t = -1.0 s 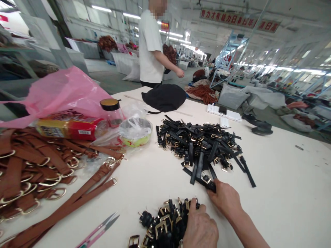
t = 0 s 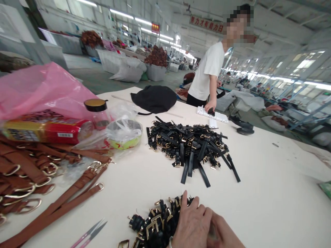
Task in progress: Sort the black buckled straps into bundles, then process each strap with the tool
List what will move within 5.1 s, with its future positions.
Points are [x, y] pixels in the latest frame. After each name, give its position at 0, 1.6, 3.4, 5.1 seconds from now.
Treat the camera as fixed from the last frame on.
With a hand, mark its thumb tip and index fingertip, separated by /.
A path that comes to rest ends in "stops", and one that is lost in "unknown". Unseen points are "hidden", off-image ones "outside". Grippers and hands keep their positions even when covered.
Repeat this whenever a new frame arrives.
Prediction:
black strap with gold buckle: [203, 174] [203, 174] [209, 192] hidden
left hand: [211, 221]/[211, 215] [207, 218]/[206, 215] [216, 228]/[211, 228] [212, 222]/[208, 224]

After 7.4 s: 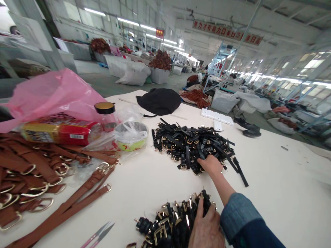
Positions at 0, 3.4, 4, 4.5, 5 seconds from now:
black strap with gold buckle: hidden hidden [215, 174] [219, 189] [225, 210]
left hand: [225, 227]/[220, 221] [230, 230]/[226, 215] [229, 231]/[226, 219] [233, 235]/[231, 225] [237, 240]/[232, 237]

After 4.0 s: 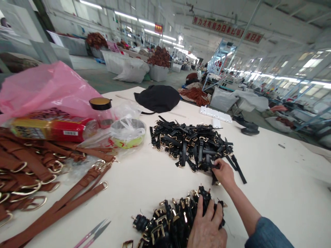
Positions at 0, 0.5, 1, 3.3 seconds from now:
black strap with gold buckle: [214, 172] [217, 187] [223, 208] hidden
left hand: [228, 228]/[224, 216] [231, 232]/[229, 222] [235, 237]/[230, 234] [234, 243]/[225, 236]

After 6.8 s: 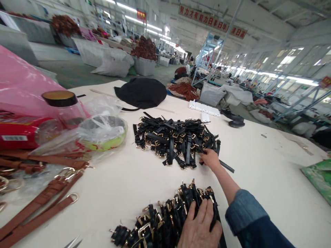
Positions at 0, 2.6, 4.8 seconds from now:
bundle of black buckled straps: [168, 222] outside outside
left hand: [220, 229]/[216, 222] outside [179, 207]/[185, 199]

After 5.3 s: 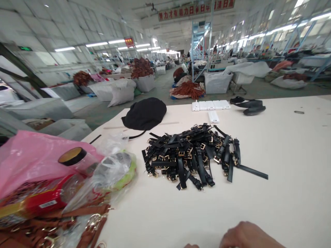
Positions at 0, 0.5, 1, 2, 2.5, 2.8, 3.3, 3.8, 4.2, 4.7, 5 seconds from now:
black strap with gold buckle: [182, 174] [180, 168] [185, 193] [206, 211] [192, 220] hidden hidden hidden hidden hidden hidden
black strap with gold buckle: [194, 180] [194, 180] [194, 180] [194, 180] [194, 180] [194, 180] [194, 180] [198, 185] [188, 193] [198, 241] hidden
black strap with gold buckle: hidden hidden hidden hidden hidden hidden hidden hidden hidden [193, 181] [195, 175]

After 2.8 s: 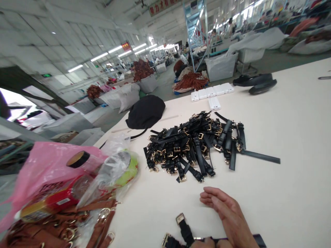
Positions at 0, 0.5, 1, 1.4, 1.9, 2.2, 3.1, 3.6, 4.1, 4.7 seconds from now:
black strap with gold buckle: [193, 172] [193, 172] [196, 176] [186, 185] [193, 232] hidden hidden hidden hidden hidden
black strap with gold buckle: hidden hidden hidden hidden [185, 172] [190, 166] [219, 220] stops
black strap with gold buckle: hidden hidden hidden hidden hidden hidden [194, 149] [196, 150] [205, 188] [207, 195]
right hand: [214, 195]/[205, 190] [216, 193]/[208, 189] [213, 198]/[207, 193] [215, 195]/[210, 190] [225, 192]/[210, 187] [214, 243]/[201, 224] [210, 213]/[202, 202] [212, 212]/[204, 203] [239, 179]/[235, 176] [216, 201]/[211, 187]

